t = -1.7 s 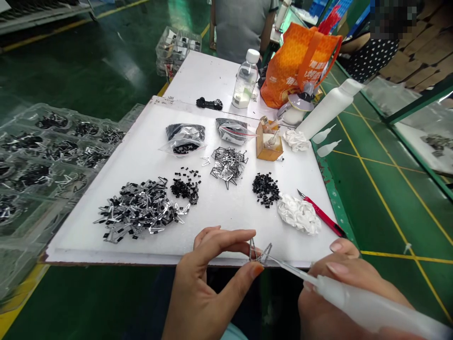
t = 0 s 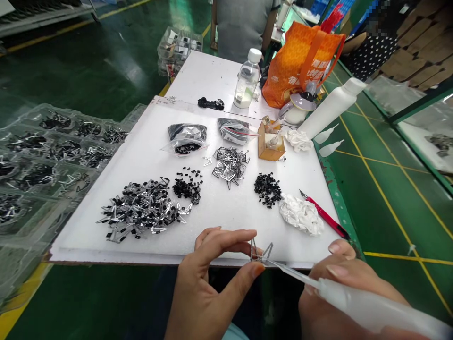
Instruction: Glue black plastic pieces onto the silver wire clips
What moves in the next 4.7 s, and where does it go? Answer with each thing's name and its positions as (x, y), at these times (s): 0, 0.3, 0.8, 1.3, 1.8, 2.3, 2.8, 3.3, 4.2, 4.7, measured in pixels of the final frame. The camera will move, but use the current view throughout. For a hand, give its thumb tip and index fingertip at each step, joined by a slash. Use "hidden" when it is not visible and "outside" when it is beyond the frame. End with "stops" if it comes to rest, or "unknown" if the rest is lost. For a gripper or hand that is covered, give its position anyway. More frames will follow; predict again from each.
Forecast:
translucent glue bottle with long nozzle: (373, 311) (372, 310) (394, 308) (393, 310) (390, 308) (387, 310) (384, 308) (380, 297) (318, 233) (310, 233)
silver wire clip: (260, 253) (261, 253) (259, 252) (257, 251) (257, 251) (256, 251) (254, 250) (252, 251) (248, 251) (222, 274)
left hand: (259, 257)/(258, 237) (258, 256)/(257, 238) (254, 257)/(252, 236) (251, 256)/(249, 235) (251, 254)/(249, 235) (250, 253)/(248, 234) (249, 252)/(246, 235) (248, 252)/(244, 235) (242, 252)/(241, 233) (220, 277)/(218, 253)
right hand: outside/(323, 279) outside/(324, 277) (445, 334)/(359, 279) outside/(350, 279) outside/(346, 276) outside/(341, 279) outside/(346, 280) (422, 329)/(339, 267) (318, 230)/(304, 214) (205, 188)/(198, 187)

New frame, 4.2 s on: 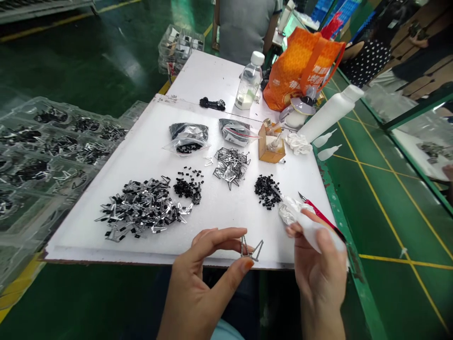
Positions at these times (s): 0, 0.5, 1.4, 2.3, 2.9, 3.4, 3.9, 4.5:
translucent glue bottle with long nozzle: (319, 234) (311, 234) (292, 233) (297, 262) (283, 265) (284, 262) (285, 264) (283, 259)
silver wire clip: (251, 251) (227, 273) (223, 233) (245, 248) (250, 249) stops
small black plastic piece: hidden hidden (280, 229) (273, 248) (252, 255) (253, 253) (254, 254) (251, 252)
left hand: (244, 252)/(244, 233) (224, 276)/(224, 251) (221, 234)/(222, 214) (242, 254)/(249, 245) (240, 258)/(257, 252) (244, 257)/(262, 243) (244, 259)/(263, 245) (245, 259)/(261, 250)
right hand: (318, 232)/(304, 216) (207, 188)/(200, 187) (279, 228)/(278, 225) (274, 246)/(279, 249) (249, 254)/(253, 256) (250, 251)/(254, 252) (252, 251)/(257, 253) (252, 250)/(263, 238)

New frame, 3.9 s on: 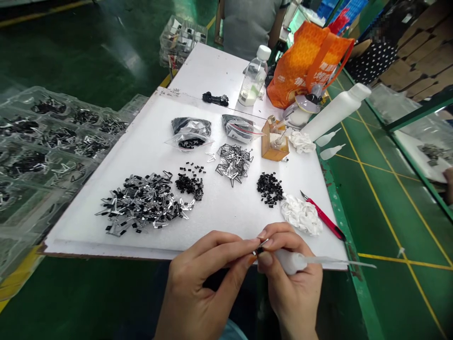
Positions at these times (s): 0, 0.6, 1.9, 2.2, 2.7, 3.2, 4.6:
translucent glue bottle with long nozzle: (291, 262) (288, 257) (300, 137) (335, 199) (319, 248) (336, 147) (315, 170)
silver wire clip: (260, 247) (258, 246) (237, 257) (236, 246) (240, 243) (239, 248) (239, 255)
small black plastic piece: (259, 251) (256, 249) (232, 243) (228, 239) (233, 241) (235, 254) (234, 260)
long metal needle: hidden hidden (283, 133) (315, 184) (273, 235) (306, 135) (284, 136)
left hand: (248, 256)/(270, 243) (249, 256)/(267, 247) (236, 238)/(233, 252) (236, 239)/(231, 245) (233, 241)/(238, 247) (228, 254)/(242, 255) (222, 253)/(239, 254)
right hand: (256, 248)/(262, 250) (256, 247)/(268, 236) (287, 126)/(283, 134) (359, 159)/(335, 171) (336, 223)/(315, 232) (329, 122)/(314, 130) (293, 154)/(281, 154)

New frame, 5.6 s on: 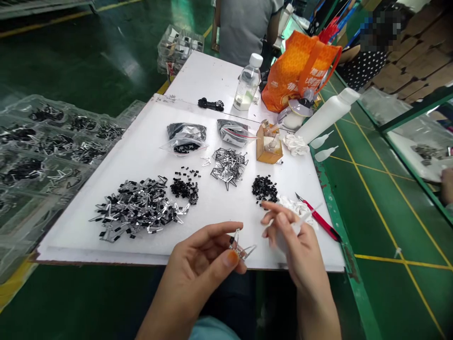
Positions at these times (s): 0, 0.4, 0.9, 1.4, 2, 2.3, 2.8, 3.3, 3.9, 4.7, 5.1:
translucent glue bottle with long nozzle: (289, 233) (283, 213) (296, 215) (298, 245) (287, 257) (287, 256) (285, 259) (285, 264) (289, 263) (287, 254) (292, 259)
silver wire clip: (241, 247) (237, 246) (237, 250) (233, 235) (236, 239) (239, 240) (246, 245) (249, 248) (257, 245) (250, 249) (254, 251)
small black plastic piece: (233, 243) (227, 237) (227, 241) (222, 233) (225, 239) (229, 241) (236, 249) (240, 255) (240, 253) (240, 251) (246, 253)
small black plastic piece: hidden hidden (274, 203) (280, 232) (275, 243) (274, 244) (263, 246) (260, 251) (258, 250) (254, 251) (257, 255)
left hand: (241, 246)/(241, 229) (230, 240)/(235, 226) (236, 242)/(235, 227) (229, 234)/(223, 219) (230, 243)/(227, 224) (231, 246)/(230, 225) (231, 257)/(241, 234) (234, 260)/(247, 240) (238, 262)/(253, 247) (235, 259)/(251, 235) (243, 259)/(248, 238)
right hand: (275, 214)/(263, 209) (267, 206)/(267, 208) (274, 203)/(277, 207) (280, 232)/(280, 228) (280, 244)/(273, 244) (272, 245)/(272, 239) (261, 246)/(270, 248) (257, 253)/(262, 253) (258, 248)/(263, 252) (265, 242)/(259, 234) (265, 244)/(262, 250)

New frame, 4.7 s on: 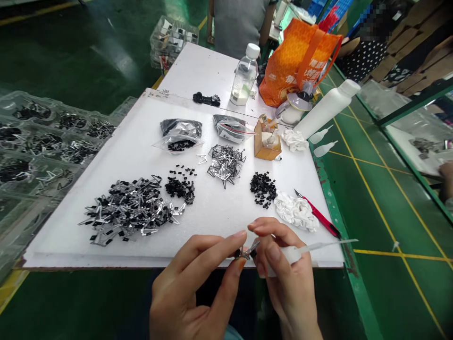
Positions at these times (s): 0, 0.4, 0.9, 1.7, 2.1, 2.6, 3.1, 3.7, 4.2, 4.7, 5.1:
translucent glue bottle with long nozzle: (287, 256) (292, 261) (293, 236) (296, 137) (319, 241) (345, 190) (302, 159) (289, 189) (280, 246) stops
silver wire clip: (248, 251) (252, 253) (243, 257) (222, 252) (221, 248) (220, 248) (217, 251) (224, 246) (237, 255) (240, 250) (246, 250)
small black plastic piece: (237, 254) (244, 255) (235, 261) (211, 258) (208, 255) (207, 253) (204, 258) (211, 249) (226, 260) (230, 250) (241, 249)
small black plastic piece: (253, 254) (256, 257) (245, 258) (225, 254) (224, 250) (224, 250) (222, 254) (228, 250) (240, 258) (250, 255) (247, 253)
long metal needle: (271, 136) (271, 136) (271, 136) (272, 133) (281, 230) (305, 161) (270, 136) stops
left hand: (232, 262)/(248, 238) (240, 261)/(246, 240) (234, 254)/(245, 257) (213, 249)/(223, 255) (216, 248)/(223, 252) (218, 246)/(220, 255) (218, 248)/(219, 258) (228, 244)/(221, 256) (238, 256)/(237, 262) (249, 252)/(248, 263) (241, 245)/(246, 279)
right hand: (263, 244)/(257, 235) (264, 245)/(261, 251) (287, 205)/(273, 203) (284, 125)/(283, 131) (326, 203)/(310, 214) (340, 156)/(329, 161) (275, 146)/(274, 136) (272, 170)/(268, 166) (245, 253)/(240, 247) (253, 248)/(249, 245) (256, 247)/(255, 247)

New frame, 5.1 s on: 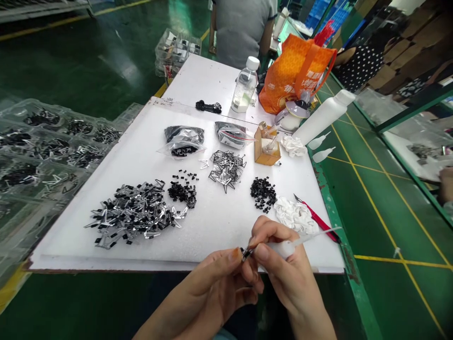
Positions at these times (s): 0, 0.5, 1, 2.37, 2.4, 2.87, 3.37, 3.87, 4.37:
translucent glue bottle with long nozzle: (282, 250) (280, 251) (289, 257) (303, 257) (306, 254) (346, 263) (327, 240) (314, 226) (318, 265)
silver wire clip: hidden hidden hidden hidden hidden hidden hidden (223, 159) (229, 187)
left hand: (242, 247)/(247, 281) (243, 250)/(244, 282) (230, 257)/(241, 252) (110, 207)/(110, 192) (105, 205)/(106, 190) (208, 176)/(221, 176) unknown
right hand: (256, 250)/(255, 250) (255, 249)/(253, 250) (259, 247)/(255, 249) (325, 225)/(297, 219) (332, 226)/(301, 217) (342, 244)/(332, 228) (323, 232)/(313, 219) (309, 235)/(297, 222) (309, 258)/(305, 231)

